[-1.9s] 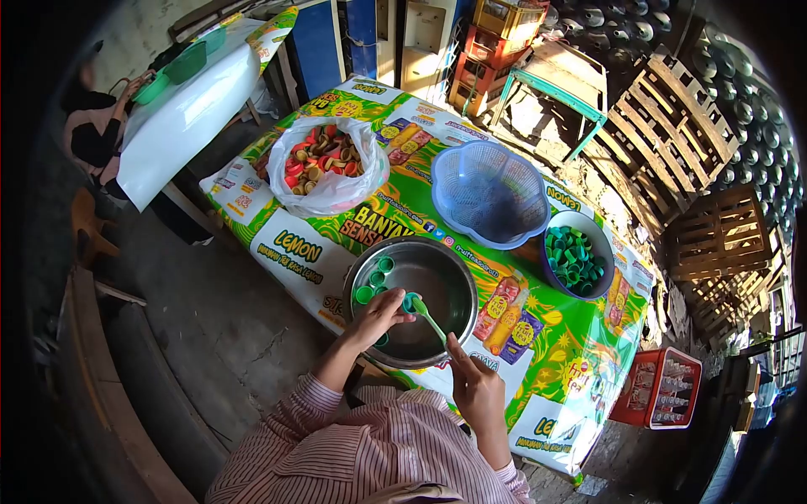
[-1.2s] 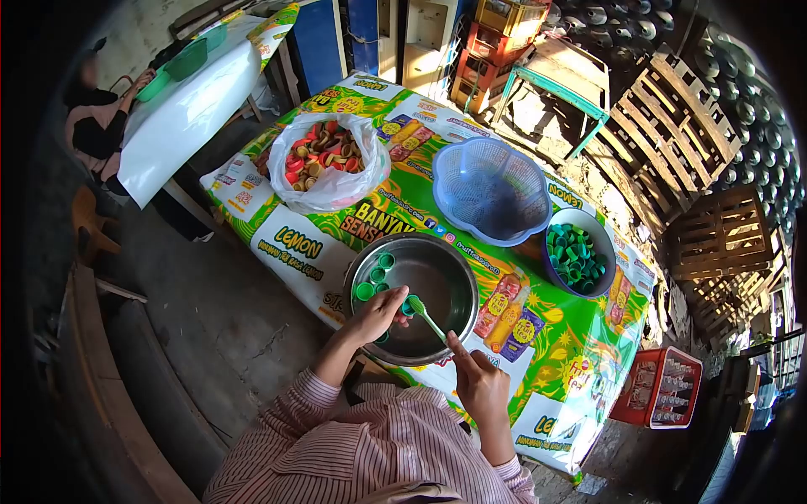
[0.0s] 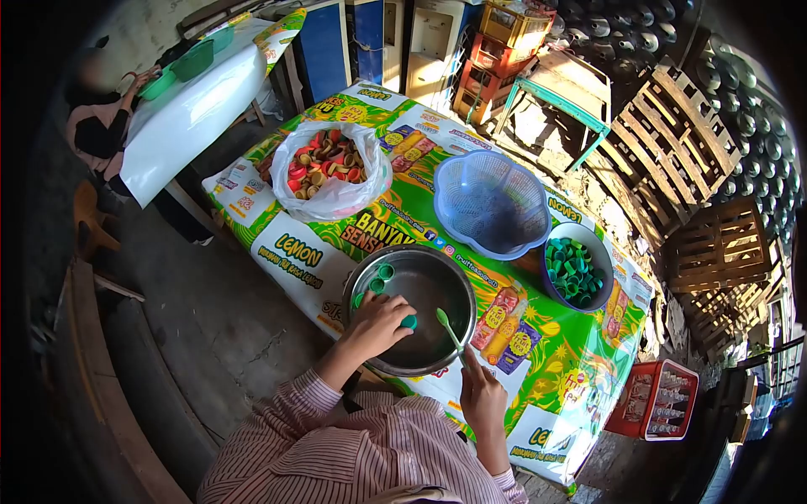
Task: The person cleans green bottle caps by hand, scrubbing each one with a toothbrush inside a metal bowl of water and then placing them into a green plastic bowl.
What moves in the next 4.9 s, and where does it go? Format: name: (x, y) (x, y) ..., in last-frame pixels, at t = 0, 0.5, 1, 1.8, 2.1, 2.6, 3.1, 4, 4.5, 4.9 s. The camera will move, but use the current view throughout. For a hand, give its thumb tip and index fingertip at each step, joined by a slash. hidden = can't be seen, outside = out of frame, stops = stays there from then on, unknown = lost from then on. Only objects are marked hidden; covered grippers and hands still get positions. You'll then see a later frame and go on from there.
green and white toothbrush: (454, 338) (470, 320) (569, 282) (494, 338) (499, 341) (503, 346) (501, 346) (448, 328) (446, 327) (438, 326)
teal-green bottle cap: (409, 323) (432, 330) hidden hidden hidden hidden hidden hidden hidden hidden
left hand: (420, 330)/(419, 306) (432, 345)/(431, 297) (397, 341)/(392, 315) (370, 318)/(366, 298) (387, 315)/(382, 302) (406, 324)/(412, 303) (411, 322)/(418, 304) (409, 315)/(413, 296) stops
right hand: (467, 374)/(472, 349) (445, 347)/(450, 339) (550, 306)/(555, 309) (468, 359)/(486, 335) (471, 364)/(486, 343) (474, 367)/(489, 344) (472, 369)/(486, 347) (450, 363)/(458, 333) (448, 365)/(453, 334) (445, 364)/(449, 333)

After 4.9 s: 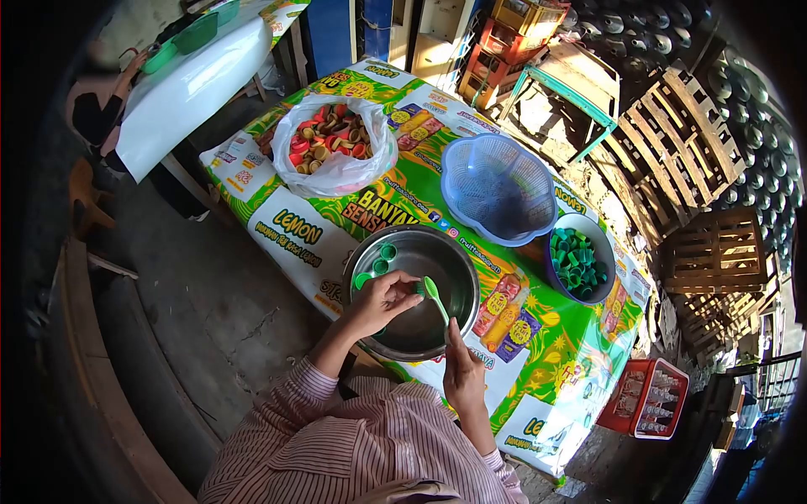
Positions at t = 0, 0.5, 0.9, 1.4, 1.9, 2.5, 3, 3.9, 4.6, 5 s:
green and white toothbrush: (443, 311) (443, 313) (439, 312) (448, 313) (460, 314) (433, 319) (441, 315) (433, 323) (444, 317) (435, 317)
dark green bottle cap: (417, 289) (415, 284) (415, 285) (400, 281) (415, 277) (420, 286) (416, 293) (412, 293) (411, 296) (418, 292)
left hand: (418, 298)/(416, 284) (405, 288)/(415, 270) (406, 289)/(421, 273) (400, 289)/(406, 266) (411, 278)/(421, 268) (417, 286)/(425, 280) (415, 279)/(424, 293) (407, 276)/(409, 298) (410, 275)/(405, 303) (406, 281)/(421, 292)
right hand: (447, 350)/(454, 319) (450, 352)/(455, 320) (449, 350)/(449, 321) (459, 352)/(459, 323) (467, 354)/(472, 324) (441, 360)/(446, 328) (461, 355)/(455, 326) (460, 363)/(449, 332) (472, 352)/(462, 322) (446, 356)/(448, 327)

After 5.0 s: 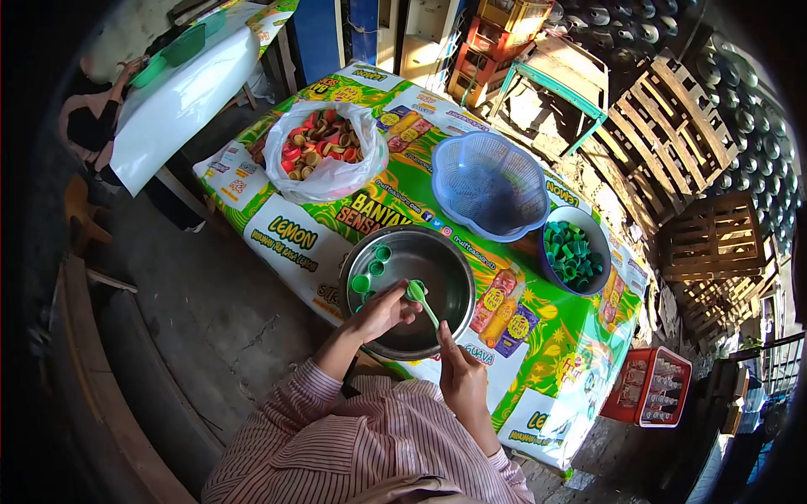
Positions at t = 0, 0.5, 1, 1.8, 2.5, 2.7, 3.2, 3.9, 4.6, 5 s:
green and white toothbrush: (431, 315) (434, 312) (434, 321) (448, 310) (445, 312) (449, 310) (442, 312) stops
left hand: (401, 280)/(416, 291) (407, 287)/(419, 272) (402, 281)/(414, 294) (408, 284)/(428, 276) (410, 291)/(424, 274) (415, 292)/(427, 274) (412, 291)/(430, 278) (409, 284)/(432, 282) (410, 283)/(431, 278) (405, 285)/(423, 286)

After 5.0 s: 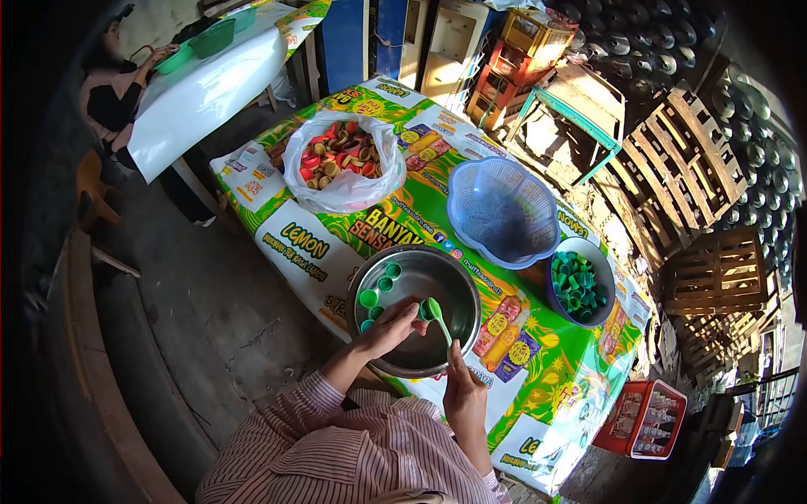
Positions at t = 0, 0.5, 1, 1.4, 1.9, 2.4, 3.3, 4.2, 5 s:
green and white toothbrush: (445, 331) (469, 332) (464, 316) (581, 300) (616, 287) (544, 352) (511, 363) (450, 336) (448, 333)
dark green bottle cap: (427, 311) (420, 291) (438, 338) hidden hidden hidden hidden hidden hidden
left hand: (414, 304)/(431, 306) (416, 302)/(425, 280) (434, 349)/(442, 327) (395, 350)/(401, 330) (393, 352)/(395, 328) (391, 351)/(389, 326) (411, 334)/(430, 301) (421, 332)/(405, 271) (407, 311)/(420, 298)
right hand: (451, 372)/(456, 341) (470, 371)/(478, 343) (437, 343)/(438, 335) (561, 318)/(561, 325) (599, 301)/(616, 295) (513, 360)/(533, 342) (480, 372)/(492, 354) (452, 375)/(459, 347) (446, 375)/(456, 344)

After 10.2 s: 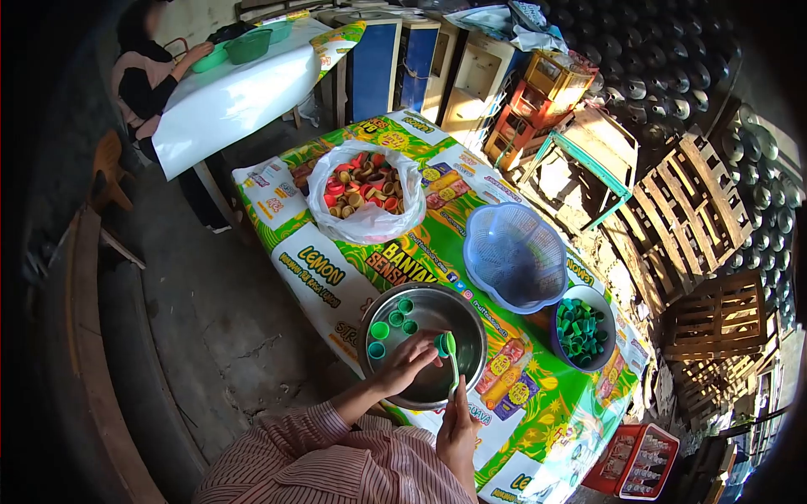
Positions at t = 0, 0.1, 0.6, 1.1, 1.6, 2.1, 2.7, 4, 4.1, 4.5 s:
green and white toothbrush: (455, 368) (452, 369) (454, 368) (456, 366) (449, 368) (446, 373) (463, 382) (582, 336) (600, 335) (554, 388)
teal bottle cap: (444, 345) (442, 345) (443, 344) (444, 344) (435, 347) (429, 354) (431, 361) hidden hidden hidden
left hand: (434, 350)/(446, 335) (433, 349)/(446, 337) (437, 351)/(444, 339) (429, 339)/(444, 329) (425, 337)/(436, 353) (426, 333)/(418, 365) (444, 348)/(410, 359) (394, 364)/(396, 336) (387, 361)/(388, 334) (380, 358)/(382, 315)
right hand: (453, 407)/(462, 379) (449, 408)/(462, 378) (449, 406)/(461, 379) (449, 406)/(465, 377) (445, 408)/(459, 378) (448, 410)/(457, 382) (483, 417)/(479, 391) (566, 355)/(565, 370) (586, 357)/(589, 365) (520, 400)/(537, 388)

